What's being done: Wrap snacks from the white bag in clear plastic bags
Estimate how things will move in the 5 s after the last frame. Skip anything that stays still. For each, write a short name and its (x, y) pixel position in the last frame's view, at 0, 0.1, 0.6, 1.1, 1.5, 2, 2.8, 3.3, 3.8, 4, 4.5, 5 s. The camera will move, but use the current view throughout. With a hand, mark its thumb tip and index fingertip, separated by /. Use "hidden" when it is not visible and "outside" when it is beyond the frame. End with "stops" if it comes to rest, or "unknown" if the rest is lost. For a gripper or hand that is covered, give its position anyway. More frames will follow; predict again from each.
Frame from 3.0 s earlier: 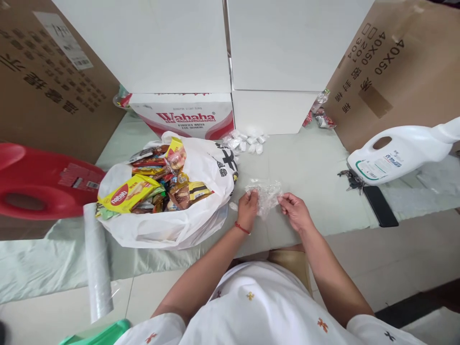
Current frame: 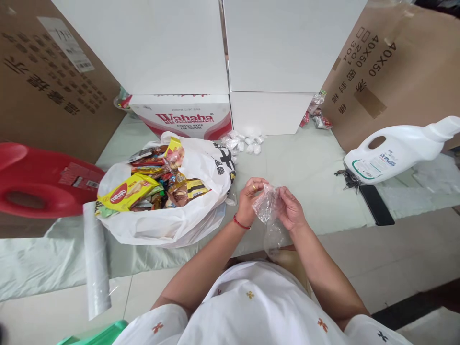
clear plastic wrap sheet: (270, 213) (270, 213) (289, 197) (281, 180) (278, 176) (275, 179) (266, 198) stops
yellow and pink snack packet: (174, 152) (174, 152) (174, 152) (174, 152) (174, 152) (174, 152) (174, 152) (174, 152) (174, 152) (166, 152) (175, 165) (257, 162)
small white plastic wad: (231, 201) (231, 201) hidden hidden hidden hidden hidden (258, 237) (268, 165) (271, 146) stops
left hand: (272, 191)/(268, 189) (268, 190)/(265, 191) (250, 186)/(244, 189) (241, 167)/(260, 179) (257, 176)/(256, 184) (273, 183)/(272, 184) (260, 178)/(259, 170) (260, 184)/(258, 174) (262, 190)/(262, 179) (262, 189)/(261, 180) (262, 190)/(260, 179) (258, 187)/(256, 176)
right hand: (279, 189)/(281, 197) (286, 187)/(285, 193) (333, 189)/(327, 194) (295, 160)/(296, 165) (297, 159)/(296, 164) (290, 157)/(289, 161) (299, 186)/(296, 185) (246, 241)/(247, 242) (161, 170)/(160, 174) (172, 165)/(168, 160) (186, 176)/(179, 178) (244, 165)/(251, 161)

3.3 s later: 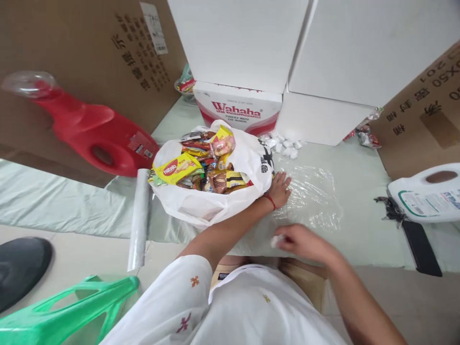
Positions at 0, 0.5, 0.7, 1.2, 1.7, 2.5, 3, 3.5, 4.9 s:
clear plastic wrap sheet: (312, 196) (312, 196) (312, 196) (312, 196) (312, 196) (312, 196) (312, 196) (309, 205) (322, 192)
yellow and pink snack packet: (223, 142) (223, 142) (215, 139) (218, 152) (307, 167) (300, 202) (302, 184) (300, 193) (308, 200)
small white plastic wad: (277, 241) (301, 172) (308, 154) stops
left hand: (291, 189)/(291, 178) (294, 195)/(293, 184) (293, 195)/(293, 185) (293, 196)/(291, 184) (290, 192)/(289, 180) (287, 191)/(286, 179) (281, 186)/(282, 173) (269, 201)/(277, 197) (298, 199)/(296, 203)
right hand: (275, 243)/(274, 244) (218, 156)/(214, 158) (218, 152)/(215, 146) (226, 164)/(219, 165) (295, 168)/(299, 165) (302, 191)/(315, 180) (301, 193)/(306, 186) (290, 233)/(288, 235) (348, 204)/(345, 206)

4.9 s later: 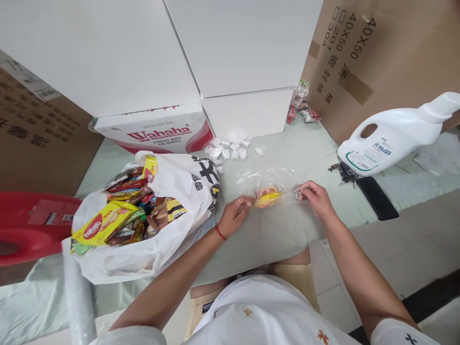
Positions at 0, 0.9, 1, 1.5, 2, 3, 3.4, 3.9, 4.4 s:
clear plastic wrap sheet: (269, 188) (264, 181) (268, 185) (265, 183) (268, 184) (265, 192) (280, 192) (281, 195) (285, 201)
yellow and pink snack packet: (267, 196) (254, 190) (255, 190) (267, 189) (269, 187) (257, 194) (267, 193) (273, 196) (271, 197)
left hand: (251, 203)/(254, 206) (245, 185)/(242, 192) (240, 181)/(236, 188) (260, 187)/(267, 180) (260, 189)/(265, 183) unknown
right hand: (300, 188)/(300, 191) (265, 185)/(258, 179) (255, 190)/(251, 183) (268, 179)/(262, 164) (263, 170)/(264, 171) (265, 198)/(256, 195) (263, 199)/(255, 195) (287, 181)/(288, 178) (313, 202)/(304, 190)

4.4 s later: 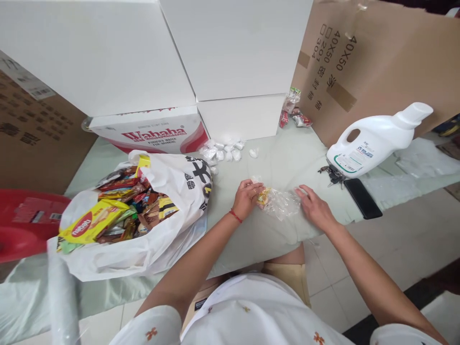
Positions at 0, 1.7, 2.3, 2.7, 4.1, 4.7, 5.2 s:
clear plastic wrap sheet: (276, 200) (261, 198) (248, 200) (250, 209) hidden hidden hidden
yellow and pink snack packet: (263, 197) (261, 199) (248, 201) (250, 209) hidden hidden hidden
clear plastic wrap sheet: hidden hidden hidden hidden hidden (205, 151) (235, 198)
left hand: (260, 190)/(266, 190) (259, 209)/(265, 195) (251, 189)/(248, 184) (252, 195)/(256, 198) unknown
right hand: (303, 202)/(295, 190) (260, 185)/(260, 182) (251, 203)/(249, 203) (253, 216)/(253, 215) (287, 101)/(281, 108) (211, 153)/(206, 150) (235, 202)/(242, 196)

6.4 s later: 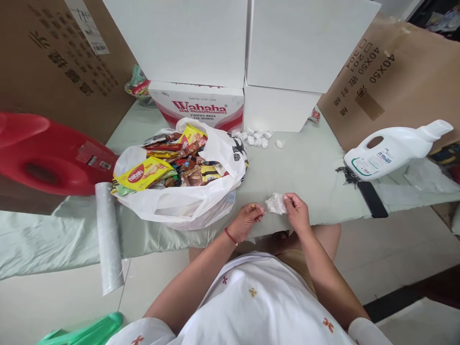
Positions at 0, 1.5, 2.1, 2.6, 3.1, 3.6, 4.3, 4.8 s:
clear plastic wrap sheet: (276, 203) (274, 197) (273, 196) (280, 200) (277, 205) (279, 199) (300, 192) (304, 185)
left hand: (265, 209)/(261, 214) (272, 208)/(269, 205) (268, 189)/(266, 194) (261, 184)/(258, 195) (261, 187)/(260, 197) (250, 186)/(248, 196) (286, 206)/(282, 216) (294, 187)/(283, 188)
right hand: (284, 197)/(283, 199) (281, 189)/(280, 195) (287, 191)/(286, 196) (302, 192)/(302, 196) (286, 199)/(281, 195) (310, 195)/(310, 196) (327, 181)/(328, 187) (317, 190)/(315, 183)

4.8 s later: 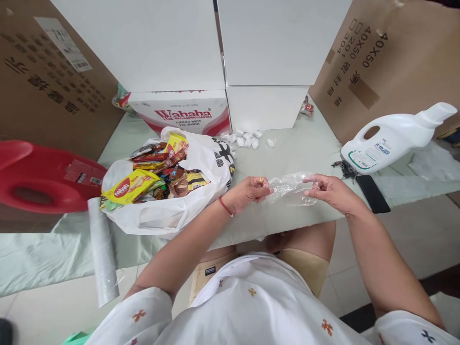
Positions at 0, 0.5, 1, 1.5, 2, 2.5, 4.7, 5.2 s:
clear plastic wrap sheet: (289, 188) (287, 176) (280, 131) (292, 168) (274, 172) (271, 167) (160, 185) (160, 185)
left hand: (277, 192)/(266, 193) (250, 160)/(246, 161) (252, 150)/(243, 149) (283, 172)/(278, 173) (259, 169)/(255, 178) (246, 187)/(240, 187) unknown
right hand: (304, 193)/(303, 183) (312, 159)/(319, 160) (306, 133)/(311, 135) (316, 147)/(318, 147) (289, 168)/(292, 175) (300, 175)/(303, 181) (198, 181)/(198, 179) (177, 195)/(177, 186)

